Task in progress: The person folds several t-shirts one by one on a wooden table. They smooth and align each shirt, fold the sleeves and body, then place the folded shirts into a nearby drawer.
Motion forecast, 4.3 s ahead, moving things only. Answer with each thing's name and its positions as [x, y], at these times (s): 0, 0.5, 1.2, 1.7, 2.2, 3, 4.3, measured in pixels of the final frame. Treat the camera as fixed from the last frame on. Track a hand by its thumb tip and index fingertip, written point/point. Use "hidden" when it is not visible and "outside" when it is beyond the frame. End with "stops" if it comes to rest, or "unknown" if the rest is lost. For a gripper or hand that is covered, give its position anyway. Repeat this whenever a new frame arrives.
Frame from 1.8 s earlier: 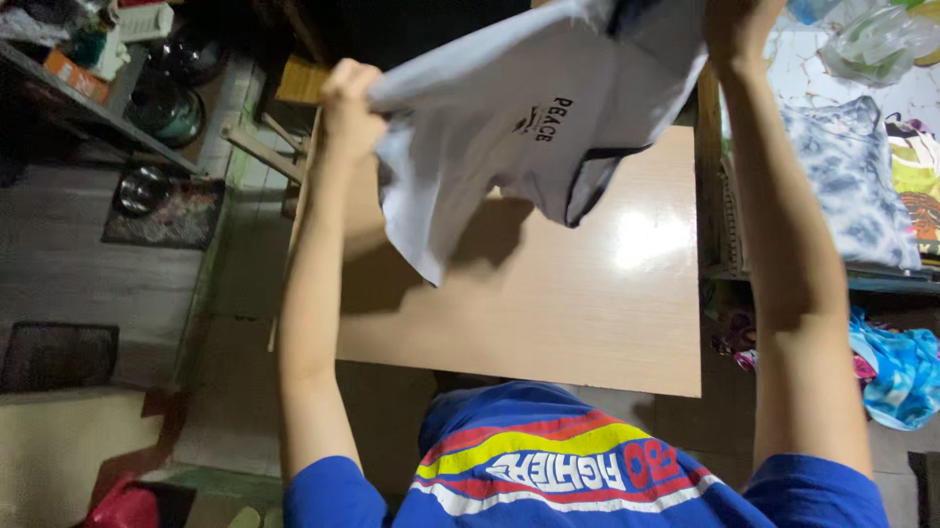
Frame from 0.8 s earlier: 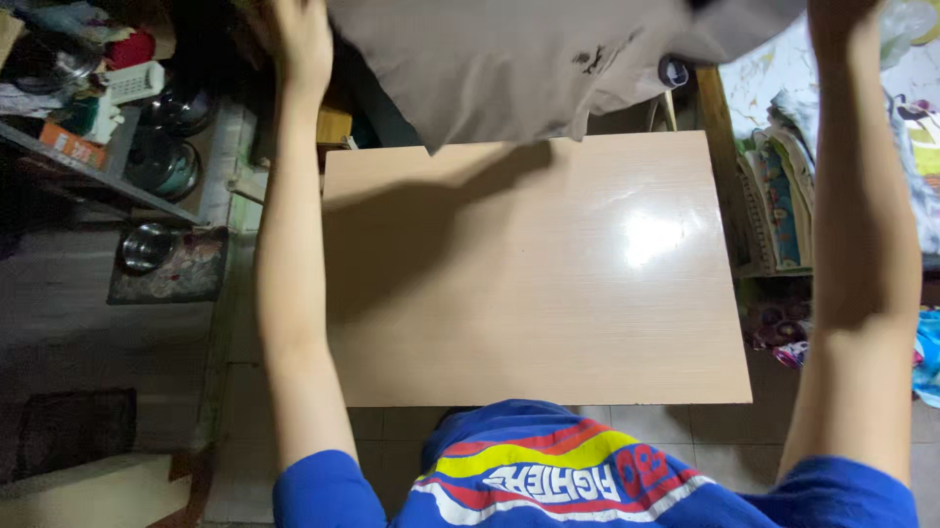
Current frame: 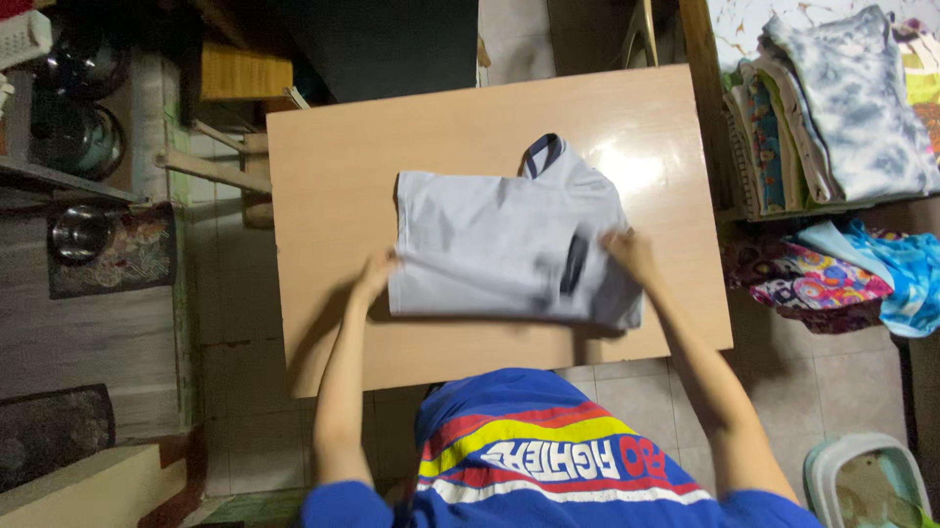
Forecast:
light grey t-shirt with navy trim and PEACE print: [514, 246] [505, 251] [518, 35] [488, 204] [488, 234] [487, 242] [489, 255]
left hand: [403, 256]/[408, 246] [405, 265]/[403, 270] [281, 1]/outside [385, 274]/[387, 269] [401, 298]/[405, 282] [506, 264]/[506, 262] [391, 194]/[398, 177]
right hand: [602, 232]/[603, 233] [624, 243]/[623, 245] outside [613, 257]/[607, 251] [609, 273]/[606, 265] [559, 232]/[565, 225] [519, 150]/[536, 132]

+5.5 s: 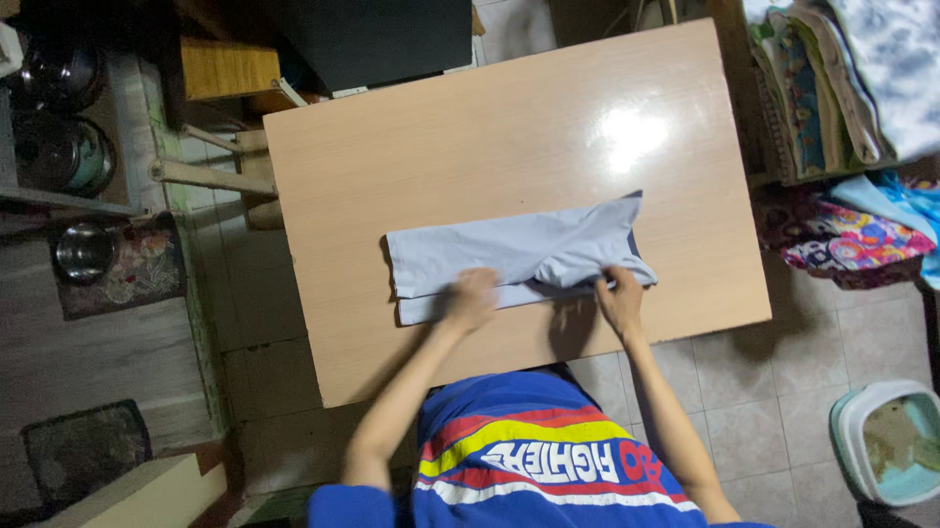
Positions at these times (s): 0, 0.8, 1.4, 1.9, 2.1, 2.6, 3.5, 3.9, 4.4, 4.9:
light grey t-shirt with navy trim and PEACE print: [517, 261] [505, 268] [508, 268] [508, 265] [509, 265] [511, 263] [513, 264] [511, 266] [511, 265] [565, 249]
left hand: [494, 293]/[495, 278] [526, 274]/[534, 264] [533, 292]/[532, 280] [511, 247]/[511, 232] [508, 261]/[521, 246] [510, 257]/[503, 247] [389, 246]/[373, 235] [410, 300]/[408, 294] [416, 292]/[386, 285] [552, 288]/[547, 261]
right hand: [598, 277]/[601, 270] [588, 271]/[590, 265] [574, 263]/[584, 254] [580, 236]/[585, 241] [578, 238]/[582, 242] [580, 239]/[593, 241] [625, 189]/[644, 196] [602, 254]/[610, 249] [542, 261]/[545, 228] [555, 249]/[543, 242]

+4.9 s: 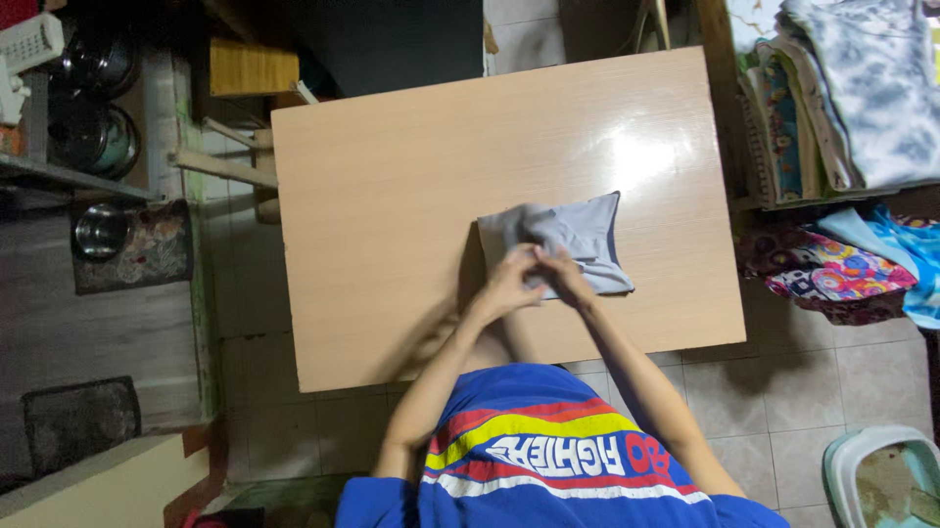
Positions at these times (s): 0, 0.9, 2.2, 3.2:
light grey t-shirt with navy trim and PEACE print: [551, 249] [554, 248] [745, 319] outside
left hand: [538, 286]/[533, 260] [514, 249]/[489, 239] [713, 334]/[709, 315] [890, 300]/[903, 299]
right hand: [541, 249]/[531, 243] [602, 249]/[622, 215] [781, 321]/[733, 291] outside

